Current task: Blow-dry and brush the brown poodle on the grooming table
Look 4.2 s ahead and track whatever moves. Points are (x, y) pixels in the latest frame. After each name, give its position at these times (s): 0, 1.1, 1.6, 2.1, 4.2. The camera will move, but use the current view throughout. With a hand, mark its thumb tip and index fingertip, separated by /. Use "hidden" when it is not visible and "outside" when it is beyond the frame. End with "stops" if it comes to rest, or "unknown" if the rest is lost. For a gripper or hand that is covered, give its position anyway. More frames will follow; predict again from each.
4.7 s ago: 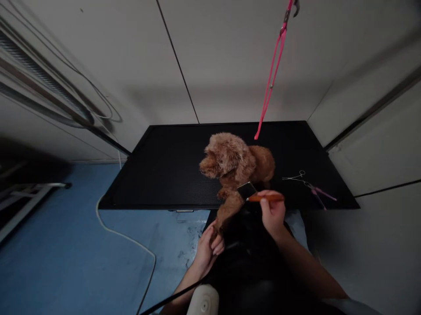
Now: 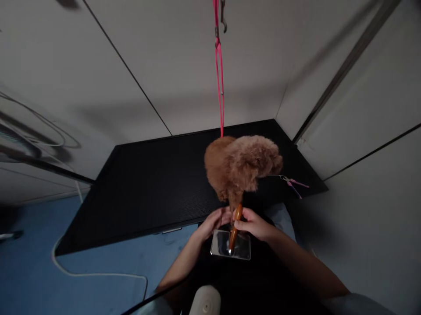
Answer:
slicker brush with orange wooden handle: (232, 241) (248, 213) (245, 216) (249, 216) (241, 193)
brown poodle: (236, 166) (227, 161) (228, 161) (228, 161) (226, 168)
left hand: (226, 208)/(233, 210) (229, 188)/(232, 195) unknown
right hand: (229, 226)/(232, 222) (252, 200)/(252, 199) (251, 199)/(251, 197) (251, 199)/(252, 196) (239, 196)/(239, 193)

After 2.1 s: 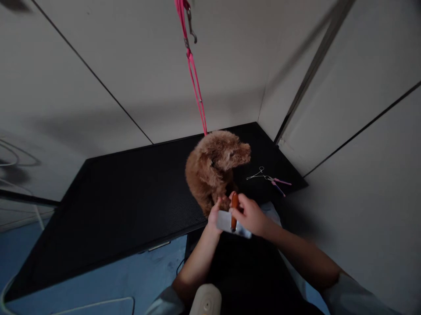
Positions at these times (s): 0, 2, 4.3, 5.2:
slicker brush with orange wooden handle: (234, 222) (225, 200) (229, 214) hidden
left hand: (223, 196)/(227, 197) (215, 223)/(218, 228) unknown
right hand: (235, 204)/(236, 201) (223, 203)/(223, 199) (228, 218)/(221, 212) unknown

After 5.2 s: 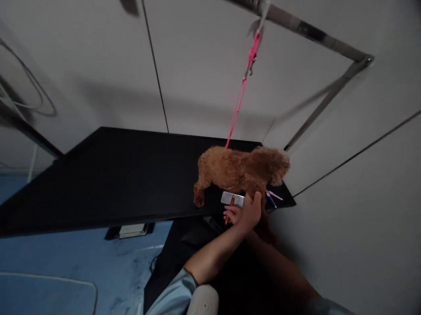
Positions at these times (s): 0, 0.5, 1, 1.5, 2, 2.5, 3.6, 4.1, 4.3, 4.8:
slicker brush with orange wooden handle: hidden hidden hidden (225, 197) (220, 170) (218, 146) (219, 129) (195, 141) (220, 152) (206, 181)
brown poodle: hidden hidden (237, 171) (240, 163) (253, 138) (267, 118) (264, 114) (253, 128) (246, 140) (233, 165)

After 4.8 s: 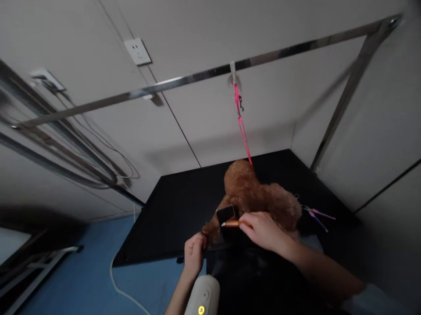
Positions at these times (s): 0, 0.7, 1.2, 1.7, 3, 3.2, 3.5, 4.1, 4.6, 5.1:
slicker brush with orange wooden handle: (228, 223) (251, 204) (241, 214) (251, 214) (251, 222) (249, 245) (255, 221) (270, 243) (257, 237) (252, 240)
brown poodle: (253, 198) (245, 190) (246, 187) (250, 189) (249, 187) (250, 189) (250, 191) (249, 186) (246, 186) (239, 189)
left hand: (202, 235)/(203, 251) (221, 255)/(219, 273) (231, 259)/(228, 276) (235, 257)/(232, 273) (237, 250)/(235, 263) unknown
right hand: (249, 220)/(247, 224) (256, 209)/(258, 212) (253, 209)/(255, 209) (263, 223)/(260, 225) (248, 246)/(249, 250) (249, 249)/(253, 258) (248, 225)/(248, 233) (273, 253)/(272, 264) (272, 242)/(271, 248) (261, 233)/(260, 236)

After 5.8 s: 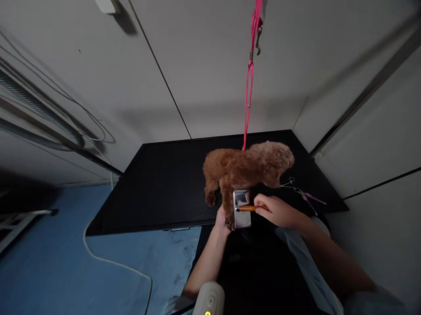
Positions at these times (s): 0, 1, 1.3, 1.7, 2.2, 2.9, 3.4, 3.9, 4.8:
slicker brush with orange wooden handle: (243, 208) (226, 206) (224, 218) (226, 198) (249, 192) (253, 208) (255, 231) (230, 212) (213, 188)
brown poodle: (242, 168) (243, 171) (242, 172) (243, 169) (246, 171) (244, 172) (253, 177) (270, 169) (261, 155)
left hand: (230, 197)/(234, 201) (242, 224)/(236, 221) (249, 231)/(246, 231) (247, 234)/(244, 230) (240, 232)/(234, 216) (238, 236)/(236, 228) (250, 257)/(251, 241) (256, 199)/(251, 198) (201, 153)/(209, 156)
right hand: (256, 214)/(256, 216) (223, 194)/(226, 188) (218, 196)/(220, 189) (224, 198)/(228, 193) (258, 197)/(258, 192) (261, 204)/(261, 200) (272, 229)/(262, 227) (234, 220)/(228, 213) (224, 189)/(228, 203)

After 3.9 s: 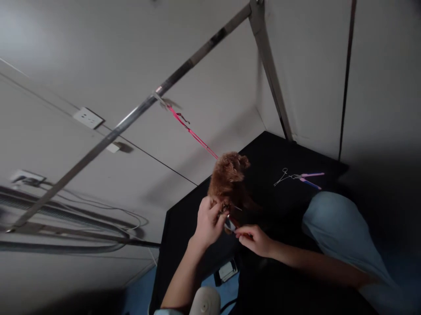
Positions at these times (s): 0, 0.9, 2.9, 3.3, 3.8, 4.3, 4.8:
slicker brush with orange wooden handle: (232, 227) (194, 217) (247, 233) (246, 235) (243, 235) (248, 226) (259, 238)
brown poodle: (228, 182) (201, 183) (228, 190) (232, 190) (234, 196) stops
left hand: (226, 208)/(226, 209) (159, 205)/(175, 201) (226, 209)/(226, 209) (229, 212)/(230, 218) (231, 210)/(233, 212) unknown
right hand: (237, 232)/(232, 229) (199, 214)/(210, 222) (260, 245)/(267, 252) (257, 246)/(264, 251) (251, 241)/(257, 248) (255, 230)/(263, 235) (264, 240)/(273, 246)

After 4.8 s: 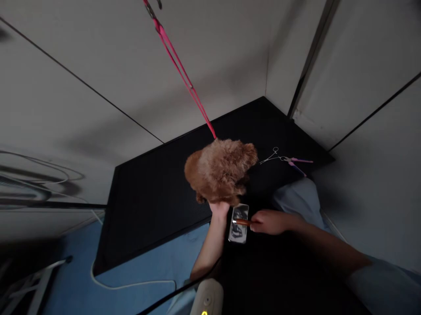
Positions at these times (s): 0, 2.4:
slicker brush with orange wooden handle: (239, 222) (241, 203)
brown poodle: (217, 171) (229, 175)
left hand: (209, 186)/(216, 180) (223, 193)/(228, 193)
right hand: (246, 225)/(254, 232) (248, 218)/(246, 220)

